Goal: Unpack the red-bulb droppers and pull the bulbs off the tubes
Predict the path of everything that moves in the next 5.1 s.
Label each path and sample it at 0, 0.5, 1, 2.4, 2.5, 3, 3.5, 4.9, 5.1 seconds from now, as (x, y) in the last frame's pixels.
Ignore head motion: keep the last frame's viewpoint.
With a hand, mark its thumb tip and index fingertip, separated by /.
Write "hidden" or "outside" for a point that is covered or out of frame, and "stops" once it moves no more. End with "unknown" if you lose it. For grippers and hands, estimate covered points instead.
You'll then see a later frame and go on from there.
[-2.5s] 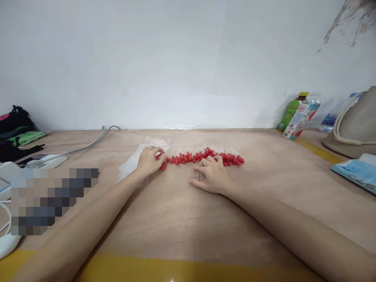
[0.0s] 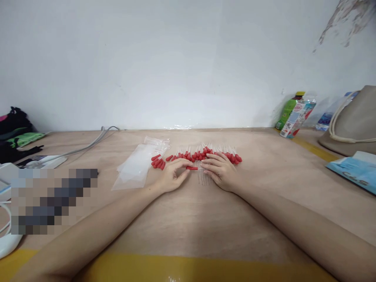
red dropper bulb: (192, 168) (194, 169) (195, 174) (160, 149) (160, 150) hidden hidden hidden hidden
left hand: (190, 171)/(194, 166) (196, 171)/(198, 168) (195, 175)/(198, 173) (160, 151)/(158, 144) (160, 152)/(156, 147) (168, 155)/(163, 155) (178, 161)/(170, 160) (193, 172)/(196, 166) (196, 173)/(198, 171)
right hand: (205, 171)/(200, 166) (202, 173)/(196, 165) (203, 175)/(196, 173) (201, 167)/(198, 168) (199, 169)/(197, 170) (186, 187)/(193, 177) (186, 185)/(189, 170) (203, 172)/(199, 169) (202, 174)/(197, 169)

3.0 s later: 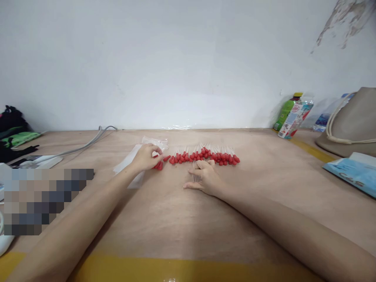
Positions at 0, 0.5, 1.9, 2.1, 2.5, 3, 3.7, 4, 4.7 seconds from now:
red dropper bulb: hidden hidden (189, 170) (190, 172) (192, 173) (191, 175) (177, 165) (157, 148) (152, 156)
clear glass dropper tube: hidden hidden (201, 171) (198, 172) (198, 173) (198, 176) (202, 162) (195, 165) hidden
left hand: (165, 155)/(161, 155) (176, 161)/(168, 160) (191, 173)/(193, 166) (193, 174)/(195, 171) (194, 174)/(196, 171) (193, 176)/(191, 178) (177, 165)/(180, 163) (158, 149)/(158, 144) (153, 151)/(150, 155)
right hand: (184, 187)/(191, 177) (183, 186)/(186, 171) (201, 173)/(197, 170) (200, 174)/(195, 169) (201, 175)/(193, 170) (202, 177)/(197, 177) (209, 165)/(204, 159) (198, 166)/(196, 167) (184, 187)/(187, 173)

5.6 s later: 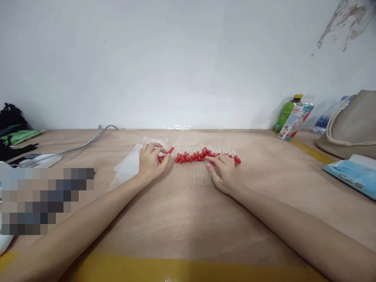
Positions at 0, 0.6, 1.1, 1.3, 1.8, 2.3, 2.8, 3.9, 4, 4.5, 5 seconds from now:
red dropper bulb: (170, 151) (189, 171) (191, 173) (191, 173) (191, 176) (188, 179) (162, 148) hidden hidden hidden hidden
clear glass dropper tube: (181, 136) (202, 171) (198, 174) (198, 174) (198, 177) (197, 179) (199, 166) hidden hidden hidden hidden
left hand: (169, 155)/(167, 155) (185, 172)/(186, 169) (192, 175)/(195, 171) (192, 174)/(195, 171) (191, 177)/(193, 178) (186, 178)/(190, 178) (162, 151)/(164, 146) (182, 156)/(176, 159) (181, 156)/(176, 159) (180, 153)/(174, 158) (172, 151)/(170, 154)
right hand: (209, 165)/(206, 158) (205, 172)/(204, 171) (201, 175)/(200, 173) (200, 176)/(195, 171) (203, 179)/(196, 178) (206, 180)/(199, 178) (200, 167)/(197, 165) (179, 186)/(187, 172) (179, 186)/(185, 170) (195, 173)/(196, 169) (206, 170)/(205, 163)

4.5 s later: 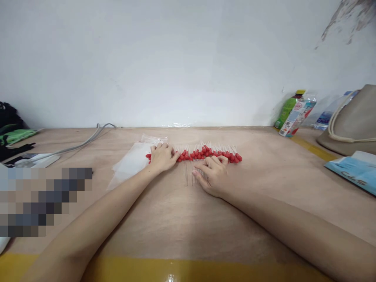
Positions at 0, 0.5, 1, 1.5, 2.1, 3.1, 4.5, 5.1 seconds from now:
red dropper bulb: hidden (171, 146) (187, 168) (189, 172) (191, 176) (162, 148) hidden hidden
clear glass dropper tube: hidden (176, 134) (201, 168) (198, 173) (197, 177) (203, 161) hidden hidden
left hand: (179, 151)/(173, 156) (171, 149)/(168, 152) (184, 170)/(183, 170) (192, 175)/(193, 172) (192, 177)/(194, 177) (163, 151)/(167, 147) (179, 159)/(174, 157) (175, 149)/(172, 152)
right hand: (194, 171)/(195, 168) (205, 168)/(204, 162) (202, 173)/(198, 162) (199, 175)/(195, 171) (201, 177)/(196, 178) (210, 166)/(204, 161) (189, 172)/(192, 166) (203, 172)/(204, 168)

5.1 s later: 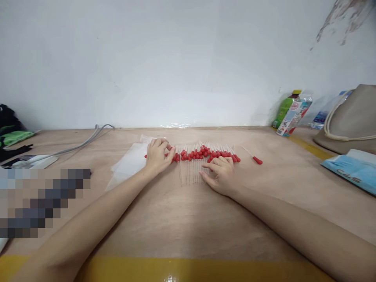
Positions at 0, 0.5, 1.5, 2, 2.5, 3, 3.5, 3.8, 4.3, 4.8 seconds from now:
red dropper bulb: (169, 147) (187, 172) (190, 174) (191, 176) (189, 178) (175, 169) (153, 144) (154, 149) hidden hidden
clear glass dropper tube: hidden (201, 173) (197, 175) (197, 177) (197, 179) (207, 167) (185, 167) hidden hidden hidden
left hand: (174, 149)/(171, 152) (180, 173)/(182, 171) (193, 175)/(195, 173) (191, 177)/(195, 178) (190, 179)/(196, 178) (174, 170)/(177, 169) (154, 147)/(152, 140) (155, 148)/(151, 148) (173, 158)/(168, 156) (175, 154)/(171, 157)
right hand: (202, 171)/(202, 168) (199, 179)/(195, 164) (199, 177)/(192, 175) (199, 179)/(196, 179) (202, 179)/(196, 178) (211, 170)/(206, 166) (187, 167)/(184, 168) (173, 180)/(179, 173) (186, 178)/(189, 169) (200, 175)/(201, 171)

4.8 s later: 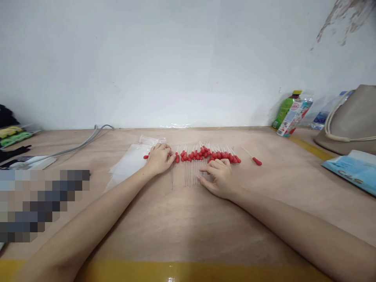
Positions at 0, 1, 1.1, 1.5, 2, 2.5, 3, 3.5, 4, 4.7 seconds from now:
red dropper bulb: hidden (190, 175) (189, 173) (191, 178) (190, 183) (167, 158) (148, 144) (148, 151) stops
clear glass dropper tube: hidden (202, 175) (201, 174) (197, 179) (197, 184) (208, 165) (187, 166) hidden hidden hidden
left hand: (175, 155)/(171, 158) (184, 176)/(187, 172) (188, 177)/(191, 170) (192, 178)/(196, 177) (190, 184)/(192, 184) (168, 164)/(171, 168) (148, 147)/(145, 143) (174, 166)/(164, 166) (179, 161)/(175, 160) (177, 158)/(174, 160)
right hand: (200, 176)/(201, 173) (201, 174)/(200, 175) (200, 175)/(199, 175) (198, 179)/(195, 179) (201, 184)/(198, 184) (212, 169)/(208, 167) (191, 169)/(188, 169) (175, 179)/(180, 175) (180, 178)/(183, 173) (201, 175)/(202, 175)

